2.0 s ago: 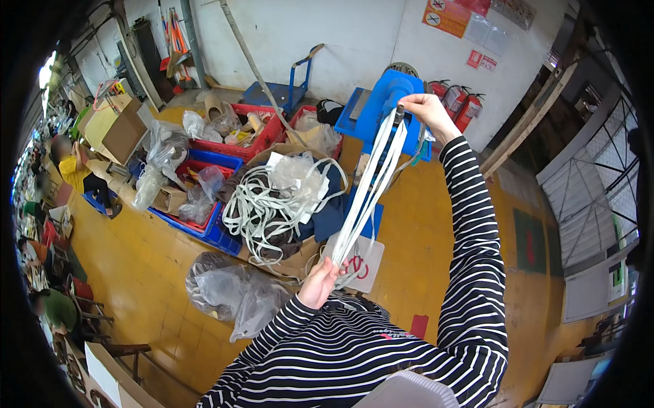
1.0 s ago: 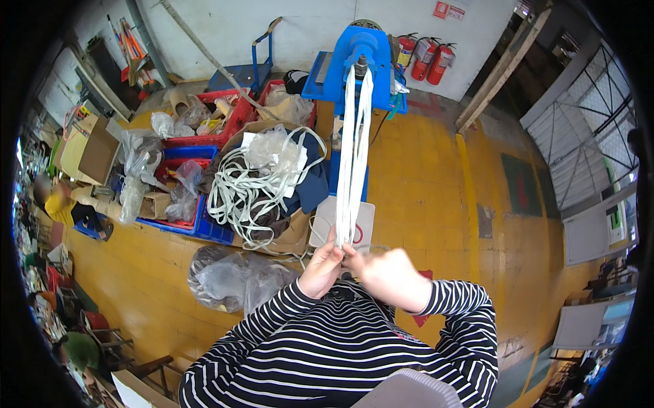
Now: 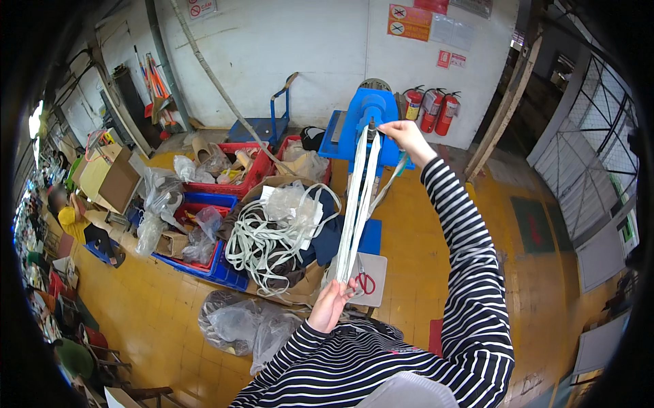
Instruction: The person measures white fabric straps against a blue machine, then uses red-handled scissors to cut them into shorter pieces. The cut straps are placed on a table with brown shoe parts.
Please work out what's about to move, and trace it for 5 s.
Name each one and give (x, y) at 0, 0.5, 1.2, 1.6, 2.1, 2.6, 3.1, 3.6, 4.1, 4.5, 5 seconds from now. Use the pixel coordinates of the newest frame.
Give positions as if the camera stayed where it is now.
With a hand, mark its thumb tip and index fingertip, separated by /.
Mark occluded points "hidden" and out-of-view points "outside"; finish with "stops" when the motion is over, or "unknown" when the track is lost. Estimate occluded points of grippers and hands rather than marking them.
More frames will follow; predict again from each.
bundle of white straps: (359, 204) (358, 207) (352, 193) (356, 203) (357, 210) (361, 208) (364, 204) (366, 203) (365, 212) (359, 211) (340, 185)
left hand: (333, 279)/(341, 295) (334, 291)/(348, 296) (330, 277)/(337, 288) (332, 279)/(344, 288) (336, 283)/(344, 293) (342, 288)/(350, 288) (349, 293)/(351, 282) (308, 252)/(313, 238) (366, 153)/(370, 171) (348, 178)/(358, 197) (335, 200)/(345, 222)
right hand: (384, 128)/(380, 131) (357, 301)/(360, 293) (350, 117)/(345, 114) (382, 138)/(384, 133) (377, 250)/(368, 257) (361, 262)/(350, 267) (346, 262)/(339, 269) (352, 265)/(345, 281) (353, 283)/(357, 270) (367, 293)/(367, 287) (358, 294)/(364, 283)

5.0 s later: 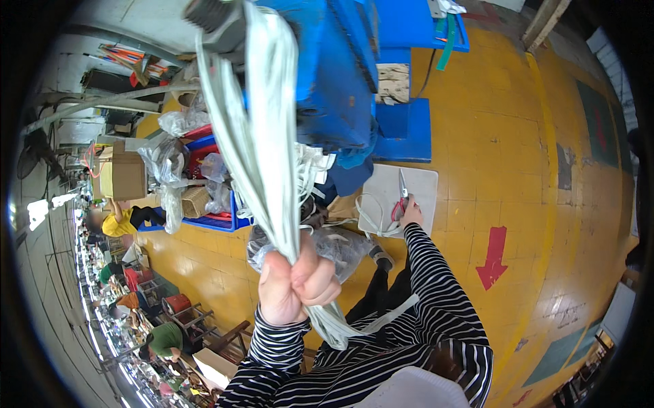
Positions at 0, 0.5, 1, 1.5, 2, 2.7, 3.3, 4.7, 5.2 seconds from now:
bundle of white straps: (274, 184) (309, 186) (335, 137) (338, 135) (340, 148) (176, 280) (281, 177) (236, 235) (201, 276)
red-handled scissors: (403, 200) (434, 191) (390, 334) (359, 322) (387, 328) (402, 379) outside (455, 354) (283, 380)
left hand: (258, 247)/(295, 280) (290, 207)/(318, 237) (333, 175)/(350, 185) (337, 182)/(353, 192) (336, 188)/(351, 205) (168, 278)/(229, 309) (260, 246)/(247, 237) (212, 275)/(219, 276) (177, 262)/(185, 273)
right hand: (403, 214)/(410, 198) (428, 189)/(439, 178) (440, 295)/(389, 302) (391, 280)/(355, 287) (424, 284)/(385, 286) (490, 334)/(404, 286) outside/(354, 333) (535, 283)/(462, 275) (333, 360)/(313, 316)

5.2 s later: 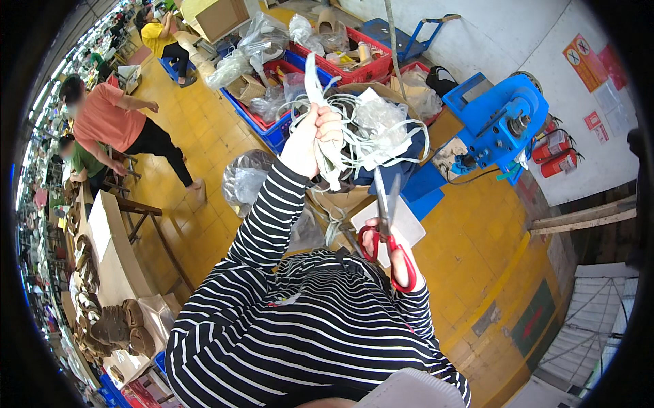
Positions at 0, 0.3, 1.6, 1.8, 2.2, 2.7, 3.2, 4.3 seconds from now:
bundle of white straps: (323, 128) (338, 131) (329, 179) (296, 201) (208, 257) (160, 337) (176, 377) (121, 287)
red-handled scissors: (385, 233) (369, 241) (366, 228) (347, 238) (306, 269) (199, 306) (158, 320) (123, 272)
left hand: (317, 101)/(318, 113) (335, 112)/(338, 124) (320, 162)/(326, 169) (283, 190)/(288, 195) (204, 251)/(213, 251) (168, 332)/(177, 333) (188, 369)/(194, 366) (135, 291)/(138, 292)
right hand: (398, 250)/(370, 223) (371, 262)/(352, 229) (362, 257)/(355, 225) (346, 254)/(338, 238) (307, 276)/(303, 269) (191, 300)/(194, 302) (157, 324)/(162, 323) (125, 274)/(122, 270)

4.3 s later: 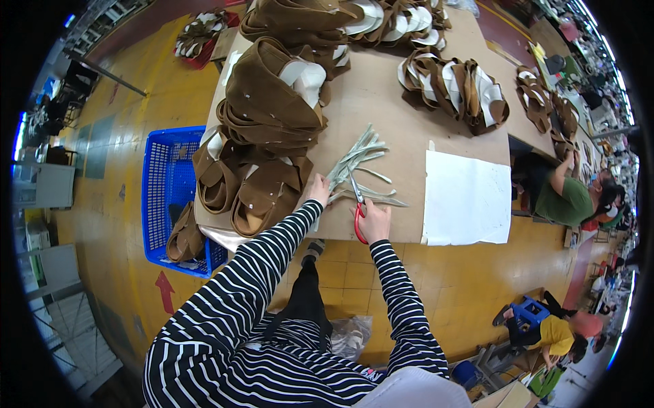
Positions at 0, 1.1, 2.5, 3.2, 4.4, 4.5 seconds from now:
red-handled scissors: (360, 207) (348, 198) (358, 207) stops
short white strap piece: hidden hidden (187, 340) (201, 393) hidden hidden
long white strap: (237, 362) (237, 362) (237, 362) (237, 362) (281, 364) (279, 364)
left hand: (328, 179)/(325, 181) (309, 173)/(311, 170) (184, 326)/(187, 328) outside/(223, 405) (194, 350)/(195, 346) (197, 349)/(197, 344)
right hand: (353, 210)/(366, 204) (352, 205)/(354, 189) (191, 342)/(197, 339) (209, 388)/(215, 387) (266, 362)/(272, 363) (266, 362)/(272, 362)

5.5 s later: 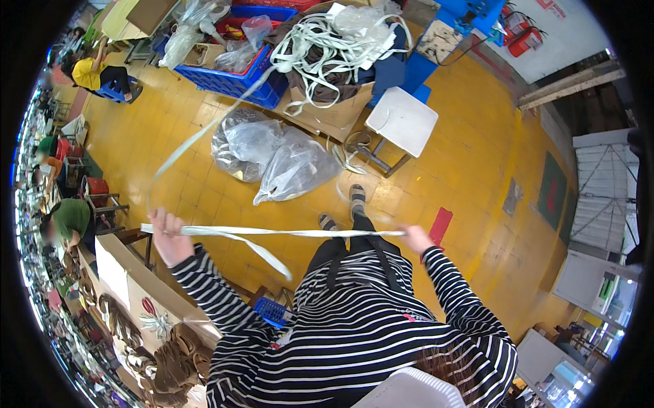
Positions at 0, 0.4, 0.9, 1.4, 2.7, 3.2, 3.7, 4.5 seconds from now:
short white strap piece: (235, 240) (191, 225) (322, 200) (139, 242) (249, 221) (419, 111) (404, 56) (443, 73)
long white strap: (312, 234) (335, 265) (366, 203) (342, 251) (391, 192) (456, 72) outside (474, 12)
left hand: (153, 215)/(155, 217) (131, 213)/(133, 212) (352, 215)/(356, 195) (133, 258)/(130, 255) (267, 160)/(279, 162) (432, 67)/(434, 69) (407, 27)/(414, 36) (455, 61)/(458, 71)
right hand: (401, 241)/(399, 236) (492, 301)/(494, 302) (373, 212)/(374, 198) (515, 210)/(515, 207) (538, 187)/(546, 180) (495, 75)/(482, 64) outside (483, 81)/(480, 77)

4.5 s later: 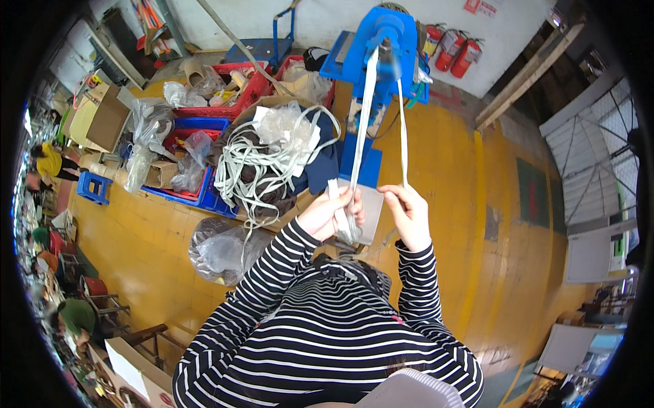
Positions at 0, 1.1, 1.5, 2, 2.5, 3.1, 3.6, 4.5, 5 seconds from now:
short white strap piece: (339, 209) (334, 217) (349, 199) (359, 213) (341, 219) (273, 90) (358, 179) (356, 160) (355, 121)
long white strap: (366, 107) (394, 129) (397, 143) (387, 127) (382, 120) (388, 124) (387, 131) (387, 131) (386, 122)
left hand: (350, 190)/(356, 198) (345, 194)/(353, 202) (362, 179)/(368, 187) (370, 190)/(370, 201) (349, 195)/(359, 199) (266, 69)/(278, 73) (350, 193)/(363, 161) (366, 198)/(377, 172) (352, 57)/(348, 22)
right hand: (389, 195)/(386, 190) (377, 272)/(370, 275) (382, 296)/(376, 301) (383, 257)/(386, 238) (356, 196)/(346, 193) (371, 196)/(363, 203) (378, 196)/(363, 203) (376, 195)/(362, 202) (367, 198)/(359, 208)

